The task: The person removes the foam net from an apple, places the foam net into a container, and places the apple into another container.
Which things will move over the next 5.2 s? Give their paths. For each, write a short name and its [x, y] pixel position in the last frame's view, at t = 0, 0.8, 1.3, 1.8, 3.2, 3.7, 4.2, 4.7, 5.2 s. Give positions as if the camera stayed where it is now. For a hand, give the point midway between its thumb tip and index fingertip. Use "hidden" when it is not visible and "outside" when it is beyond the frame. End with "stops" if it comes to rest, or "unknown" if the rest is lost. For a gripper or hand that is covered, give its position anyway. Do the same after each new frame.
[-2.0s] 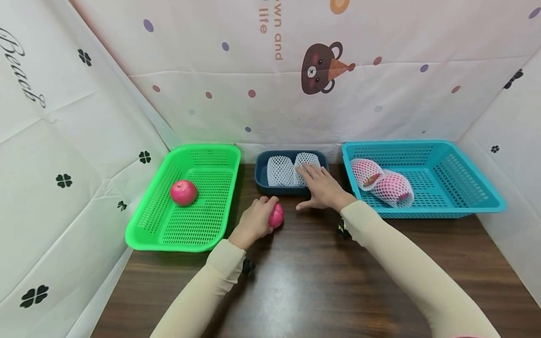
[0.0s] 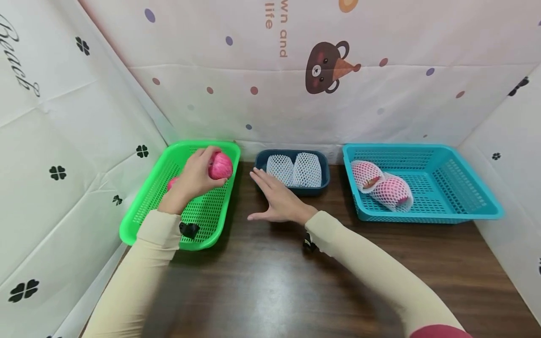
pink-red apple: [220, 166] [207, 171] [206, 178] [208, 181] [211, 188] stops
left hand: [223, 166] [210, 171] [210, 179] [209, 184] [212, 193] [214, 190] [214, 191] [214, 173] [230, 155]
right hand: [251, 196] [231, 199] [223, 200] [220, 202] [220, 203] [220, 203] [220, 203] [234, 192] [267, 168]

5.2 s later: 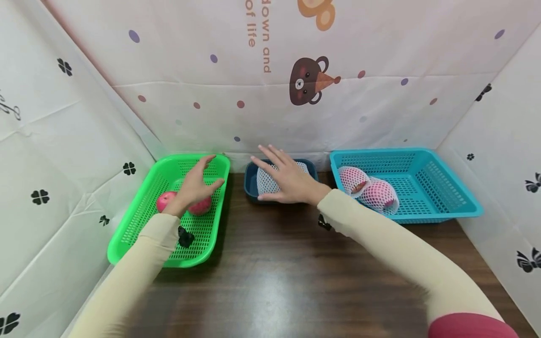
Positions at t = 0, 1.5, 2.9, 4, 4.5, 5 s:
left hand: [219, 168] [308, 176] [351, 195] [355, 199] [355, 199] unknown
right hand: [256, 178] [326, 154] [346, 170] [351, 175] stops

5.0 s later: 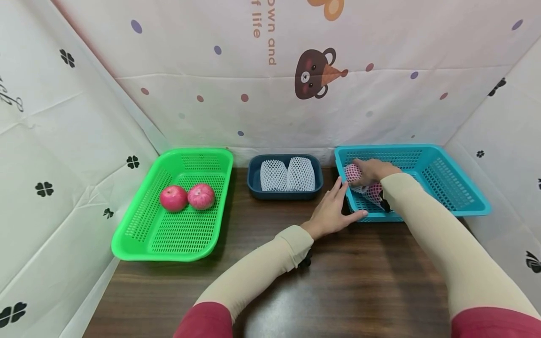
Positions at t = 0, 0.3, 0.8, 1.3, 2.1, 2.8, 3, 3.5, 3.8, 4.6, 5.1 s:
red apple with yellow top: [357, 175] [356, 175] [357, 175] [357, 171] [359, 167] [360, 166] [360, 166] [358, 165] [357, 165] [347, 165] [335, 169]
white foam net: [355, 176] [355, 176] [355, 176] [355, 171] [357, 167] [358, 166] [358, 166] [356, 165] [355, 165] [345, 165] [333, 169]
right hand: [356, 173] [355, 173] [354, 172] [357, 170] [361, 166] [362, 165] [363, 166] [362, 165] [360, 165] [351, 165] [337, 171]

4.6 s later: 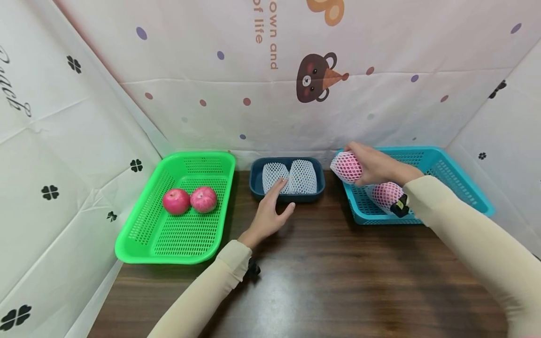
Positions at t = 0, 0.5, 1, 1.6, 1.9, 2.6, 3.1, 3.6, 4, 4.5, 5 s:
red apple with yellow top: [348, 167] [336, 171] [320, 181] [305, 192] [300, 195] [292, 205] [287, 211] [284, 217] stops
white foam net: [347, 167] [334, 171] [319, 181] [303, 192] [298, 195] [290, 205] [285, 211] [283, 217] stops
left hand: [292, 192] [285, 194] [282, 194] [279, 196] [276, 196] [272, 199] [270, 200] stops
right hand: [353, 167] [339, 173] [322, 181] [307, 191] [302, 196] [293, 207] [288, 211] [286, 216] [286, 215] [285, 218] [283, 220]

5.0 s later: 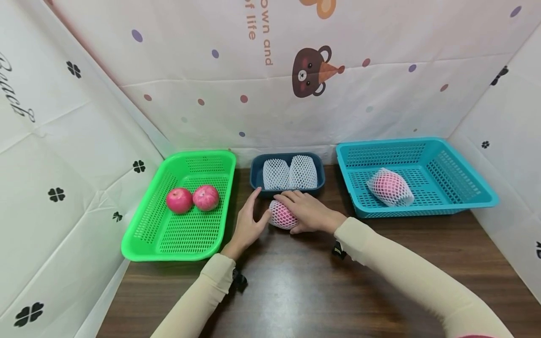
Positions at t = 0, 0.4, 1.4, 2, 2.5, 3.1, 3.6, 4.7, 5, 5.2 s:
white foam net: [283, 214] [283, 215] [284, 216] [284, 217] [290, 217] [297, 217] stops
left hand: [267, 199] [266, 199] [259, 209] [266, 216] [273, 215] [284, 212] [288, 212] [285, 213] stops
right hand: [284, 216] [285, 217] [293, 208] [299, 206] [303, 207] [307, 208] [313, 210] [312, 212] [310, 212] [307, 211]

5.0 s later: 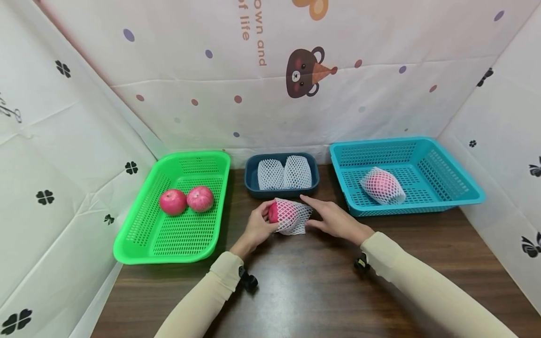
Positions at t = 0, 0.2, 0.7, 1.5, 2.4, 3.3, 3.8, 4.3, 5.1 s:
red apple with yellow top: [281, 214] [280, 215] [277, 215] [266, 217] [257, 223] stops
white foam net: [292, 216] [291, 217] [287, 217] [284, 217] [285, 210] [280, 199] [270, 182] [264, 161] [263, 165]
left hand: [279, 214] [278, 215] [274, 217] [268, 218] [260, 224] stops
right hand: [305, 211] [302, 210] [295, 211] [294, 208] [293, 201] [284, 188] [280, 180] [277, 175] unknown

